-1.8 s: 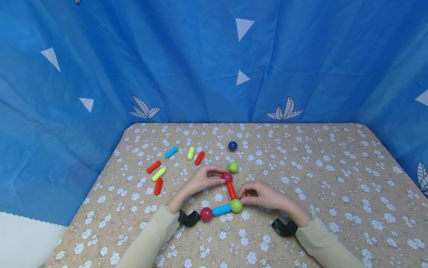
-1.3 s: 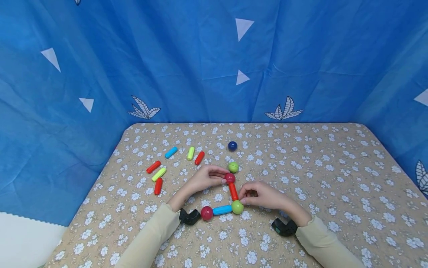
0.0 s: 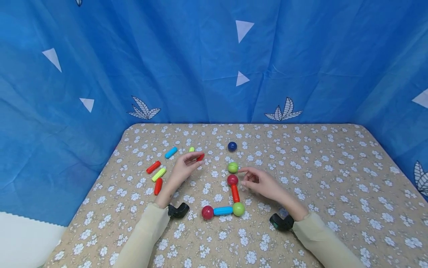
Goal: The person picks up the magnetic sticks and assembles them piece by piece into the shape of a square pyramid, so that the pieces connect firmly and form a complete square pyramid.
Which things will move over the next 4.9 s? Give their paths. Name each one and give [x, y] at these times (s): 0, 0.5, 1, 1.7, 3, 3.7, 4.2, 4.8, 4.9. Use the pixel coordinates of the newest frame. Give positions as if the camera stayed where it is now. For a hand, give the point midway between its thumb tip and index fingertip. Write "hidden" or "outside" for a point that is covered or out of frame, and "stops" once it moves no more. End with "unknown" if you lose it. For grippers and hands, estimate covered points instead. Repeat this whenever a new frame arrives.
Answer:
red magnetic stick: [200, 158] [200, 158] [202, 160] [203, 164] [219, 180] stops
left hand: [201, 159] [200, 158] [202, 160] [205, 163] [221, 181] [223, 182] [218, 182] [214, 183] [214, 182]

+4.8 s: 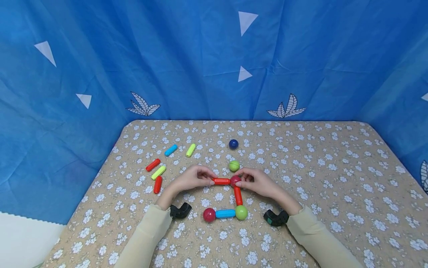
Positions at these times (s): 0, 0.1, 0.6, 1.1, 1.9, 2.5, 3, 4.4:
green magnetic ball: [234, 166] [234, 166] [234, 166] [235, 168] [219, 165] [204, 177] [207, 179] [209, 181]
left hand: [214, 182] [214, 181] [225, 162] [235, 168] [221, 168] [205, 180] [207, 181] [209, 182]

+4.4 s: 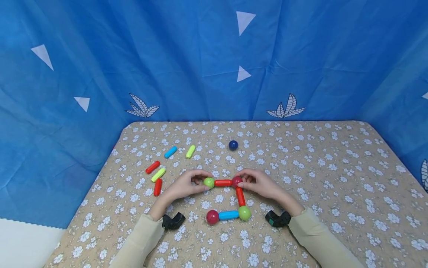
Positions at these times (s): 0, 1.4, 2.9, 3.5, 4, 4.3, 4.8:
yellow-green magnetic stick: [191, 152] [191, 152] [191, 152] [191, 152] [193, 153] [194, 160] [196, 176]
left hand: [209, 184] [210, 184] [198, 170] [192, 148] [194, 153] [195, 160] [195, 177]

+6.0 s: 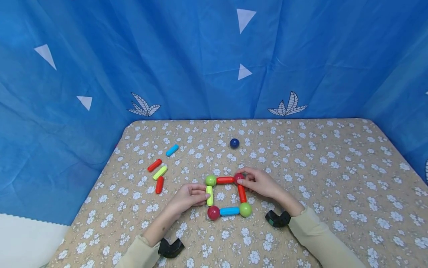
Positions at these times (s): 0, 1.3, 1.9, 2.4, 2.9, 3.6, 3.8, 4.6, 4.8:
green magnetic ball: [211, 180] [211, 179] [210, 182] [211, 180] [212, 177] [215, 171] stops
yellow-green magnetic stick: [210, 196] [211, 195] [212, 196] [213, 192] [212, 189] [215, 185] stops
left hand: [208, 195] [206, 186] [208, 189] [211, 189] [211, 186] [211, 177] [192, 169] [159, 180] [164, 181]

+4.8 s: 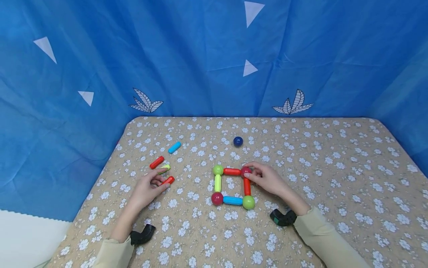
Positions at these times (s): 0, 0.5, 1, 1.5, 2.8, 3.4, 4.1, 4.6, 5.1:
red magnetic stick: [169, 181] [178, 182] [187, 184] [211, 182] [218, 190] [219, 191] [219, 192] [218, 192] [217, 197]
left hand: [166, 179] [177, 184] [187, 181] [212, 180] [218, 191] [219, 195] [213, 170] [221, 171] [213, 175]

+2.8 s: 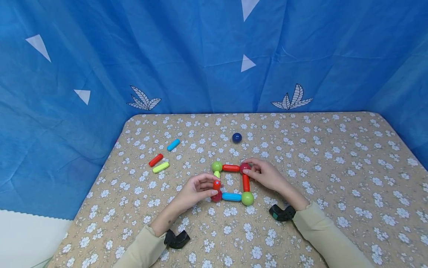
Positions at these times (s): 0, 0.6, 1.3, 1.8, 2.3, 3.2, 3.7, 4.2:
magnetic stick and ball assembly: [246, 183] [247, 183] [246, 183] [245, 182] [242, 183] [233, 170] [230, 167] [229, 166]
red magnetic stick: [231, 168] [230, 168] [231, 169] [230, 169] [225, 172] [216, 178] stops
green magnetic ball: [217, 167] [216, 167] [216, 168] [216, 168] [211, 173] [211, 192] stops
yellow-green magnetic stick: [217, 176] [217, 176] [216, 177] [216, 178] [213, 184] [225, 196] [227, 194] [228, 194]
red magnetic stick: [217, 187] [218, 188] [218, 189] [217, 189] [216, 194] [239, 192] [241, 188] [242, 188]
left hand: [217, 188] [218, 192] [212, 167] [220, 168] [212, 172] [209, 191] [213, 192] [213, 193]
right hand: [243, 169] [242, 169] [249, 195] [248, 199] [246, 199] [247, 170] [245, 165] [244, 165]

